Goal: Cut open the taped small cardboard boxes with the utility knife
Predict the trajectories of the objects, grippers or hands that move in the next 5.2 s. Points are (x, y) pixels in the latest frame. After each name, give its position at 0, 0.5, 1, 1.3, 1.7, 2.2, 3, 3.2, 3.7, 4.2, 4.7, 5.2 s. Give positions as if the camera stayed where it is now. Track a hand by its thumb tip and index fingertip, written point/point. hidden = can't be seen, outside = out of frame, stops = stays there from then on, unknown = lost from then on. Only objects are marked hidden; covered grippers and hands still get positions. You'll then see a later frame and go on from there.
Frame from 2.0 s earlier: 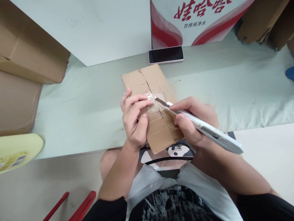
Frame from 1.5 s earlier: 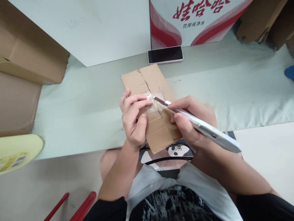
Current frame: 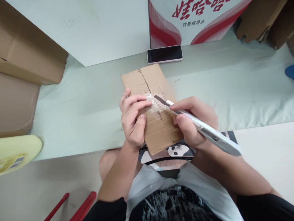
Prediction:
white utility knife: (203, 128) (196, 125) (196, 126) (197, 126) (198, 127) (199, 127) (199, 126) (199, 126) (199, 126) (199, 126) (199, 126) (196, 127)
right hand: (173, 117)/(168, 115) (166, 116)/(163, 113) (167, 115)/(164, 114) (170, 115)/(165, 116) (169, 116)/(166, 116) (171, 115)/(166, 116) (170, 117)/(167, 116) (170, 117)/(168, 116) (171, 116)/(169, 116) (172, 117)/(168, 116) (170, 115)/(167, 116) (168, 116)/(165, 116)

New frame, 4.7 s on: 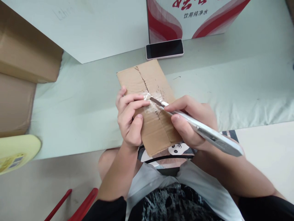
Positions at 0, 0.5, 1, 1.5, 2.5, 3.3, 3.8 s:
small taped cardboard box: (152, 105) (151, 106) (149, 106) (149, 106) (150, 105) (149, 105) (129, 91)
white utility knife: (200, 128) (196, 129) (191, 130) (191, 131) (207, 133) (205, 108) (185, 103)
left hand: (140, 114)/(151, 106) (139, 114)/(150, 105) (139, 112)/(149, 104) (139, 113)/(149, 104) (138, 113)/(149, 104) (134, 111)/(143, 104) (102, 100)/(107, 97)
right hand: (169, 116)/(165, 116) (167, 116)/(164, 116) (166, 117)/(161, 117) (167, 118)/(162, 118) (177, 120)/(175, 123) (185, 100)/(186, 91) (169, 97)/(170, 97)

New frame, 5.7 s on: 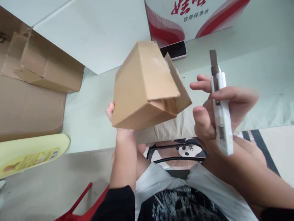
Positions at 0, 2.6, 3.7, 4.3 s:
small taped cardboard box: (147, 87) (165, 138) (123, 85) (133, 84)
white utility knife: (221, 107) (208, 102) (193, 86) (193, 107)
right hand: (197, 107)/(209, 95) (186, 114)/(192, 91) (192, 92)/(194, 84) (176, 109)/(184, 96)

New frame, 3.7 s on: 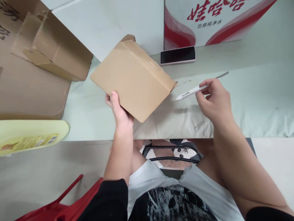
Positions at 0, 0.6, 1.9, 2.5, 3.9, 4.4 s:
small taped cardboard box: (132, 80) (148, 78) (159, 61) (171, 60) (174, 62) (172, 63)
white utility knife: (198, 90) (195, 107) (188, 125) (245, 132) (220, 115) (206, 111)
left hand: (112, 91)/(117, 88) (165, 125)/(123, 88) (165, 107)/(132, 83) (174, 80)/(158, 69) (178, 90)/(166, 72) (180, 90)/(163, 74)
right hand: (196, 95)/(199, 88) (183, 107)/(191, 96) (177, 124)/(173, 111) (208, 117)/(209, 105) (190, 109)/(184, 101) (183, 105)/(178, 100)

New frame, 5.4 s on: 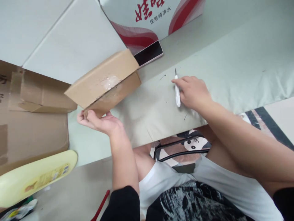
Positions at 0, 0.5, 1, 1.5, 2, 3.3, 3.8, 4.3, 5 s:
small taped cardboard box: (105, 83) (105, 87) (117, 86) (122, 90) (129, 89) (131, 111) (146, 123) (144, 125) (141, 107)
left hand: (91, 113)/(84, 112) (93, 112)/(84, 111) (103, 113)/(94, 112) (114, 105)/(95, 107) (133, 119)/(102, 109) (89, 123)/(109, 112) (113, 121)/(130, 115) unknown
right hand: (181, 91)/(171, 82) (169, 96)/(160, 89) (143, 108)/(134, 100) (147, 99)/(147, 88) (143, 97)/(151, 76) (167, 81)/(156, 81) (168, 75)/(167, 84) (172, 75)/(174, 82) (154, 88)/(156, 88)

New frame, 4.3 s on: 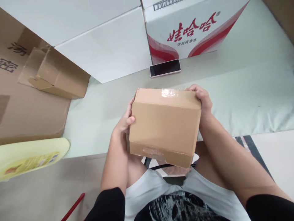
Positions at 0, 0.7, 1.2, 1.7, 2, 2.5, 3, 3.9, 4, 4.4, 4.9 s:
small taped cardboard box: (164, 126) (150, 111) (161, 72) outside outside outside stops
open cardboard box with tabbed flaps: (60, 75) (60, 75) (60, 75) (60, 75) (60, 75) (60, 75) (60, 75) (74, 80) (75, 80) (99, 108) (121, 102)
open cardboard box with tabbed flaps: hidden hidden hidden hidden hidden hidden (5, 73) (26, 52) (27, 51) (16, 97) (52, 110)
right hand: (192, 90)/(191, 96) (174, 97)/(172, 97) (206, 97)/(203, 95) unknown

